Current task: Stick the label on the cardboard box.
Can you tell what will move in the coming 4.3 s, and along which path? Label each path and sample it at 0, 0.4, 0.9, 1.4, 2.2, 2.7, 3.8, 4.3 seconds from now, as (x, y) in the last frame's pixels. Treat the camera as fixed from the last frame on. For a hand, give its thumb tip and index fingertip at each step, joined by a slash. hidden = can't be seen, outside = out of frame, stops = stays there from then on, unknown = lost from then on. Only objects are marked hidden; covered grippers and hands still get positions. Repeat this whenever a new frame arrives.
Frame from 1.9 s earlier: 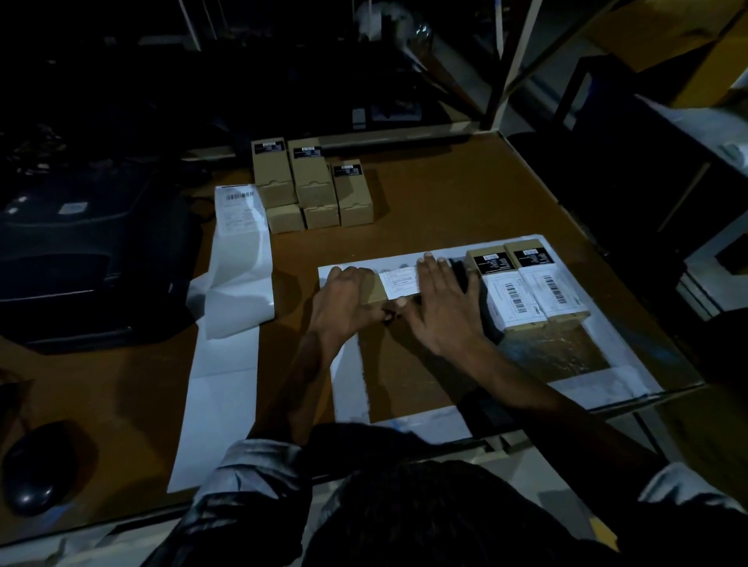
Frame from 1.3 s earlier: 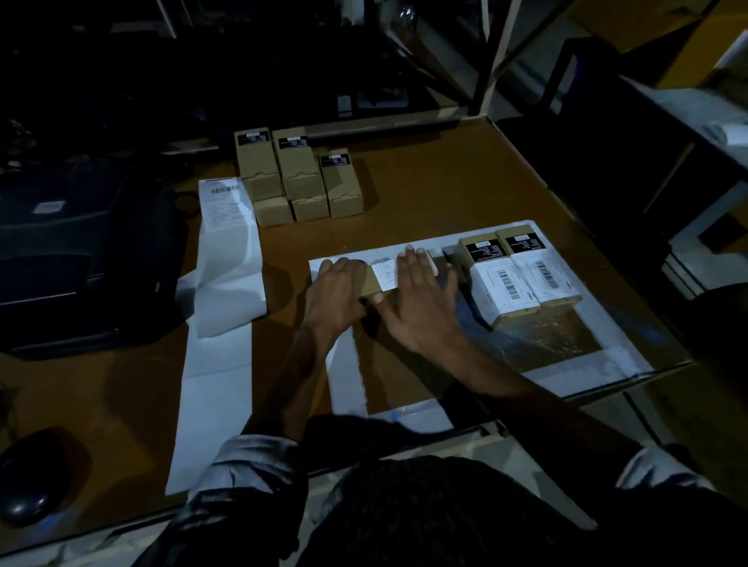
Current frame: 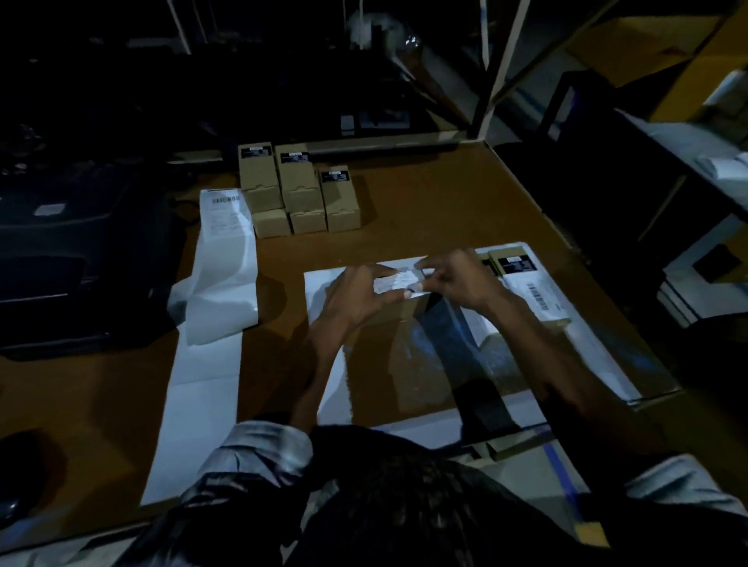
small cardboard box with white label: (395, 286) (393, 295) (386, 295) (386, 295) (387, 295) (395, 302) (407, 317) (445, 303)
small cardboard box with white label: (485, 313) (485, 313) (485, 313) (485, 313) (485, 313) (485, 313) (485, 313) (496, 291)
left hand: (408, 289)/(396, 270) (410, 291)/(389, 269) (383, 310)/(368, 277) (370, 311)/(362, 276) (370, 310)/(367, 269) (369, 323)/(369, 255) (383, 324)/(347, 277) (427, 301)/(434, 276)
right hand: (418, 286)/(418, 271) (418, 298)/(417, 275) (432, 298)/(423, 280) (417, 304)/(420, 281) (414, 311)/(412, 251) (401, 326)/(455, 236) (408, 367)/(445, 327) (447, 349)/(461, 311)

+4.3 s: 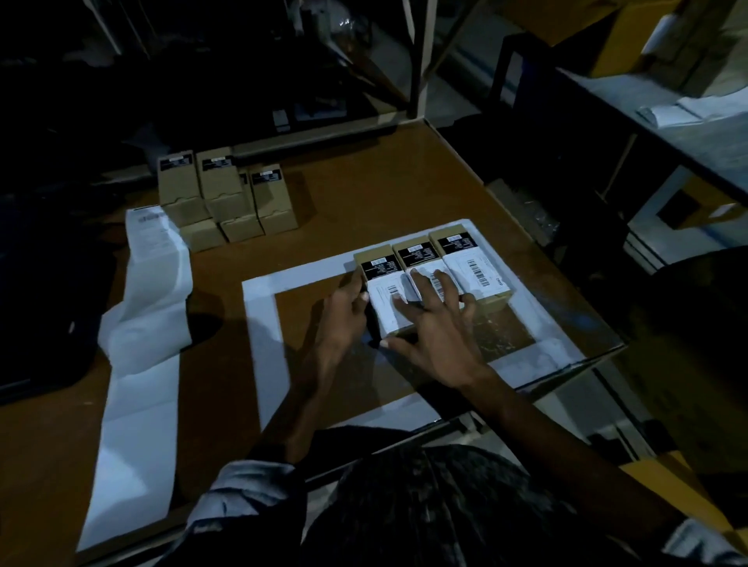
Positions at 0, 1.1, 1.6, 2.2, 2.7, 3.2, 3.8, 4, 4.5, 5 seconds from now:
small cardboard box with white label: (387, 292) (424, 278) (431, 281) stops
small cardboard box with black sticker: (272, 199) (272, 199) (272, 199) (268, 196) (273, 203) (307, 292) (316, 325) (321, 328) stops
small cardboard box with white label: (429, 275) (470, 268) stops
small cardboard box with white label: (471, 265) (506, 254) stops
left hand: (365, 294)/(369, 267) (372, 300)/(374, 291) (261, 272)/(265, 267) (259, 256)/(271, 235) (255, 255)/(257, 235) (269, 252)/(279, 257) (273, 343)/(267, 336) (275, 353)/(266, 348) (196, 356)/(179, 351) (153, 366)/(138, 333)
right hand: (386, 340)/(398, 299) (415, 326)/(425, 291) (307, 278)/(315, 261) (254, 223)/(290, 203) (264, 231)/(293, 208) (305, 311)/(357, 273) (367, 329)/(385, 269) (361, 331)/(376, 271) (296, 345)/(287, 303) (157, 291)/(184, 303)

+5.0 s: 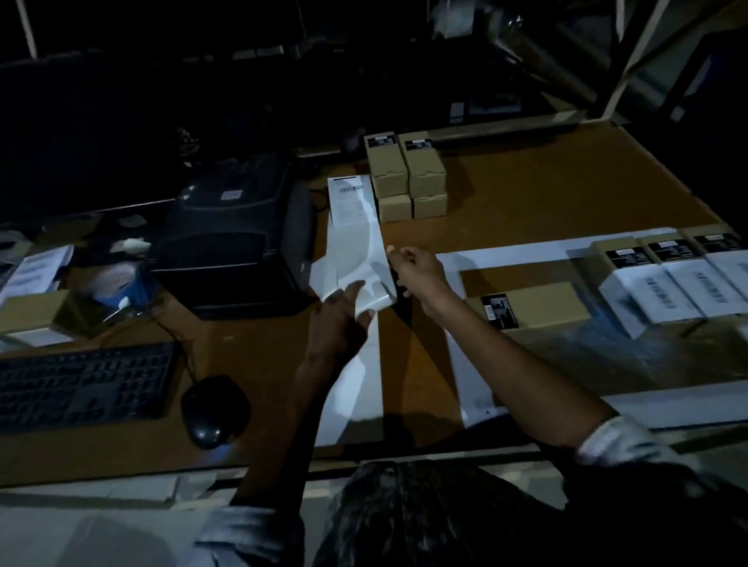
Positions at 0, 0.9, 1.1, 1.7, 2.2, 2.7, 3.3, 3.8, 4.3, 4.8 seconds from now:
white barcode shipping label: (351, 200) (349, 183) (359, 193) (370, 249) (364, 279) (373, 313) (372, 301) (376, 295) (383, 295) (373, 293)
long white label backing strip: (356, 292) (351, 240) (363, 260) (375, 322) (375, 345) (376, 368) (376, 366) (376, 369) (379, 369) (380, 359)
left hand: (371, 311)/(359, 281) (311, 223)/(354, 234) (323, 220)/(351, 233) (359, 324)/(340, 292) (371, 319)/(358, 276) (385, 338)/(389, 336) (382, 336)/(384, 329) (377, 338)/(381, 337) (383, 337)/(386, 335) (368, 323)/(371, 327)
right hand: (387, 246)/(394, 263) (364, 228)/(367, 230) (384, 269)/(383, 274) (389, 282)/(395, 294) (383, 318)/(385, 315) (386, 353)/(390, 348) (388, 356)/(398, 316) (382, 353)/(398, 305) (385, 345)/(409, 300) (399, 344)/(414, 303)

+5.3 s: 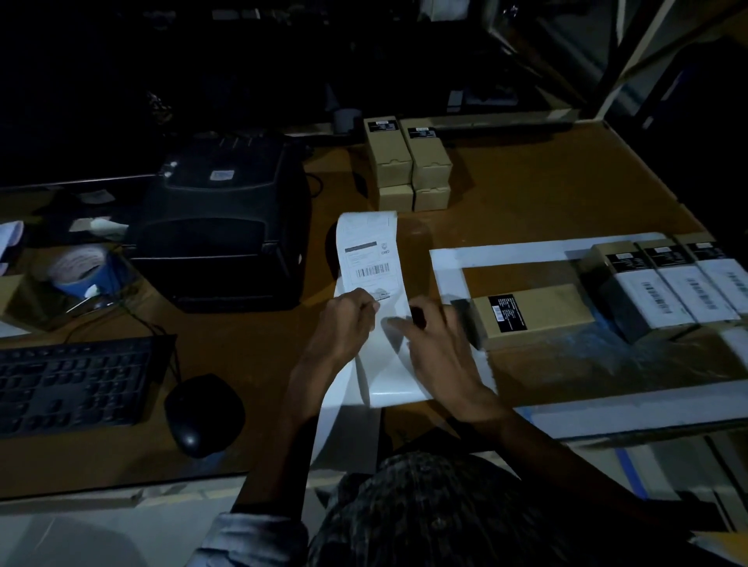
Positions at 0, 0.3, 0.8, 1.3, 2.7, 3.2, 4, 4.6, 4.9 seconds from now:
white barcode shipping label: (372, 272) (376, 273) (370, 273) (321, 184) (564, 328) (597, 305) (555, 313) stops
long white label backing strip: (381, 354) (378, 352) (377, 346) (377, 326) (364, 331) stops
left hand: (374, 304)/(371, 309) (363, 286)/(361, 294) (328, 251)/(331, 249) (265, 167)/(266, 171) (543, 275)/(533, 279) (599, 255)/(600, 257) (544, 270)/(539, 275) (543, 270)/(537, 279) (545, 273)/(541, 282)
right hand: (422, 349)/(393, 319) (413, 355)/(387, 332) (403, 347)/(376, 321) (386, 343)/(376, 305) (586, 359)/(586, 353) (605, 331)/(598, 341) (571, 328)/(571, 328) (568, 332)/(564, 327) (568, 333)/(564, 325)

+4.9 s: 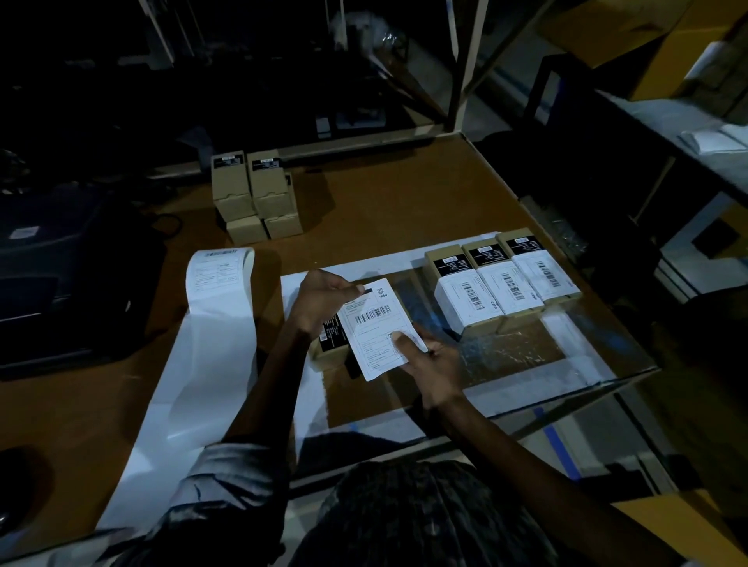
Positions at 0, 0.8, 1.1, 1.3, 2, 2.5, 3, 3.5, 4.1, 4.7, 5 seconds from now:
white barcode shipping label: (379, 329) (379, 328) (379, 328) (380, 328) (379, 330) (379, 329) (377, 329) (368, 324) (364, 317) (369, 315) (372, 319)
left hand: (364, 287)/(362, 297) (367, 288)/(362, 293) (367, 289)/(363, 293) (368, 288)/(365, 292) (375, 299)/(368, 300) (374, 294)/(336, 276) (320, 296)/(319, 286) (312, 298)/(316, 289) stops
right hand: (392, 342)/(395, 334) (395, 341)/(396, 335) (394, 341)/(396, 334) (394, 341)/(396, 334) (394, 341)/(398, 334) (396, 338)/(403, 344) (390, 328)/(419, 301) (353, 334)/(378, 294) (332, 330)/(359, 295) (339, 346)/(361, 306) (324, 363)/(348, 319)

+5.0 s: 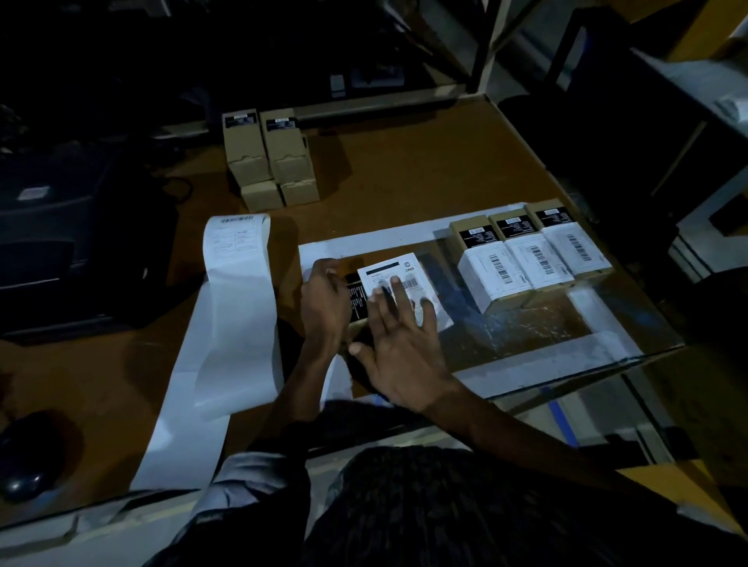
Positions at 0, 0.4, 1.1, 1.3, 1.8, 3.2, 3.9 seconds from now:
white barcode shipping label: (400, 291) (399, 289) (404, 307) (405, 309) (403, 308) (398, 311) (397, 312)
left hand: (329, 266)/(337, 263) (337, 274)/(338, 258) (386, 275)/(384, 272) (384, 275)/(383, 275) (379, 275)/(373, 273) (364, 272)/(366, 285) (367, 274)/(364, 292)
right hand: (353, 335)/(373, 291) (367, 326)/(380, 295) (410, 278)/(394, 267) (405, 276)/(389, 264) (401, 272)/(399, 262) (391, 277)/(381, 276) (398, 277)/(387, 269)

